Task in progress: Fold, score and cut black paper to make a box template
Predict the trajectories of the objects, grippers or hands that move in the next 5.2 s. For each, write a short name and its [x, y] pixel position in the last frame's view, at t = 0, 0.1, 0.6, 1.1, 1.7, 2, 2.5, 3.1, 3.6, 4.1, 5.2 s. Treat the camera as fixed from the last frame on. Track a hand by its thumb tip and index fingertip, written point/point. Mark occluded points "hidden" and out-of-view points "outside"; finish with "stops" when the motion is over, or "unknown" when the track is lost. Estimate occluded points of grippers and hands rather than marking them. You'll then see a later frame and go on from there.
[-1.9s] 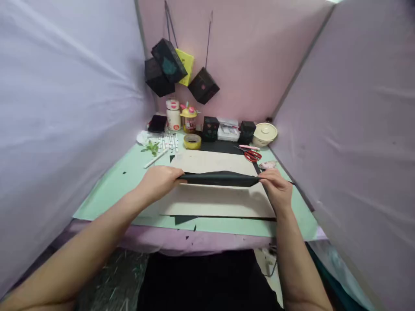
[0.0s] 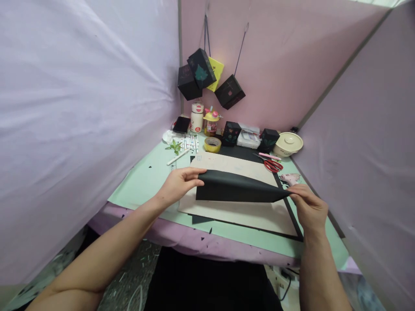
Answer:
folded black paper strip: [239, 187] [238, 187] [239, 188] [239, 188] [241, 175] [241, 173] [230, 187] stops
left hand: [204, 182]/[206, 171] [203, 181]/[206, 172] [203, 178]/[204, 176] [204, 176]/[205, 177] [200, 166]/[201, 167] [200, 164]/[202, 166] [194, 190]/[198, 189] [198, 204]/[198, 193] [226, 212]/[222, 187] [239, 220]/[235, 193] unknown
right hand: [289, 193]/[290, 192] [289, 193]/[290, 192] [289, 193]/[291, 192] [290, 192]/[291, 192] [285, 182]/[286, 182] [285, 180]/[285, 180] [268, 207]/[263, 207] [266, 218]/[262, 207] [267, 221]/[261, 205] [247, 222]/[246, 198] [235, 221]/[235, 196]

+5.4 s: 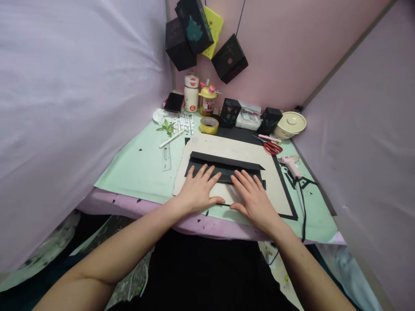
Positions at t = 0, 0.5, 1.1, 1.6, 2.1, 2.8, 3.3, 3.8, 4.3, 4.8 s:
right hand: [228, 203]/[229, 176] [220, 209]/[222, 179] [220, 212]/[222, 180] [244, 210]/[246, 180] [242, 213]/[243, 183] unknown

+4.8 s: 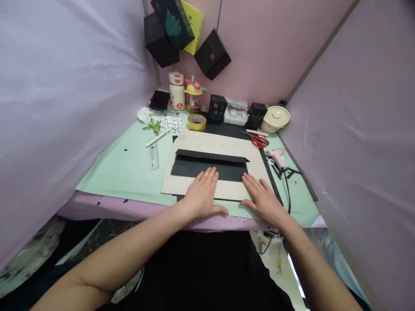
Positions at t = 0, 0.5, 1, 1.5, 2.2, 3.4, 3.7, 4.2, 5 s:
left hand: [229, 214]/[218, 173] [193, 205]/[181, 169] [228, 212]/[221, 174] [241, 212]/[229, 177] [197, 208]/[186, 174] [257, 210]/[245, 181] [234, 204]/[220, 176] [183, 189]/[174, 170] [206, 177]/[207, 164]
right hand: [240, 200]/[240, 176] [240, 199]/[240, 176] [239, 200]/[240, 176] [231, 200]/[231, 179] [233, 198]/[231, 180] [248, 192]/[244, 182] [249, 193]/[244, 182] [247, 193]/[244, 184] [249, 179]/[244, 179]

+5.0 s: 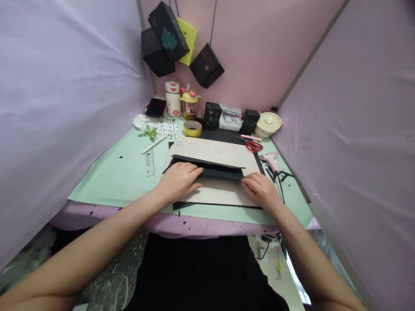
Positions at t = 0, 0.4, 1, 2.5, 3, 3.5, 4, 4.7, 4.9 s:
folded black paper strip: [209, 169] [196, 173] [215, 165] [204, 175] stops
yellow tape roll: [192, 129] [192, 129] [192, 129] [188, 129] [202, 139] [179, 149] [217, 158] [213, 156] [232, 163]
left hand: [202, 183]/[203, 170] [249, 165]/[247, 167] [199, 143]/[197, 148] [198, 172]/[188, 158] [190, 175]/[188, 172] [183, 182]/[185, 170] [182, 181]/[184, 170] [178, 181]/[179, 171] [179, 183]/[180, 171]
right hand: [244, 183]/[240, 184] [257, 166]/[256, 168] [256, 147]/[255, 153] [191, 120]/[194, 121] [206, 134]/[206, 132] [187, 149]/[186, 142] [224, 159]/[223, 153] [220, 156]/[218, 150] [239, 163]/[237, 156]

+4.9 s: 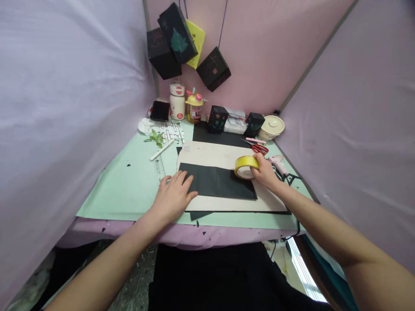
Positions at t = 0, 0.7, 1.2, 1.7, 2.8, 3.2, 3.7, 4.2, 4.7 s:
yellow tape roll: [246, 168] [238, 162] [205, 161] [228, 163] [254, 162] [275, 159] [271, 165] [259, 165] [276, 168]
left hand: [196, 190]/[194, 178] [236, 201]/[230, 180] [237, 212]/[233, 184] [237, 219]/[233, 184] [236, 218]/[232, 184] [252, 206]/[240, 182] [260, 220]/[258, 190] unknown
right hand: [252, 167]/[250, 161] [240, 160]/[239, 154] [207, 159]/[205, 153] [228, 163]/[227, 157] [248, 157]/[248, 152] [267, 156]/[267, 152] [262, 163]/[262, 157] [250, 163]/[249, 158] [269, 166]/[270, 161]

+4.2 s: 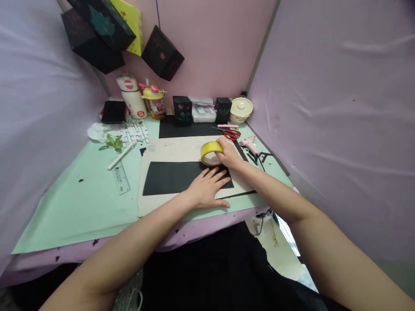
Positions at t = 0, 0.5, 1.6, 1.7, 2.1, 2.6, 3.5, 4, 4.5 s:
yellow tape roll: [211, 154] [233, 152] [190, 176] [174, 182] [205, 171] [177, 182] [190, 173] [156, 198] [205, 126]
right hand: [217, 152]/[216, 147] [237, 150]/[237, 145] [199, 175]/[193, 166] [183, 181]/[176, 172] [214, 171]/[208, 162] [192, 179]/[182, 170] [204, 169]/[196, 162] [174, 193]/[163, 186] [211, 127]/[213, 128]

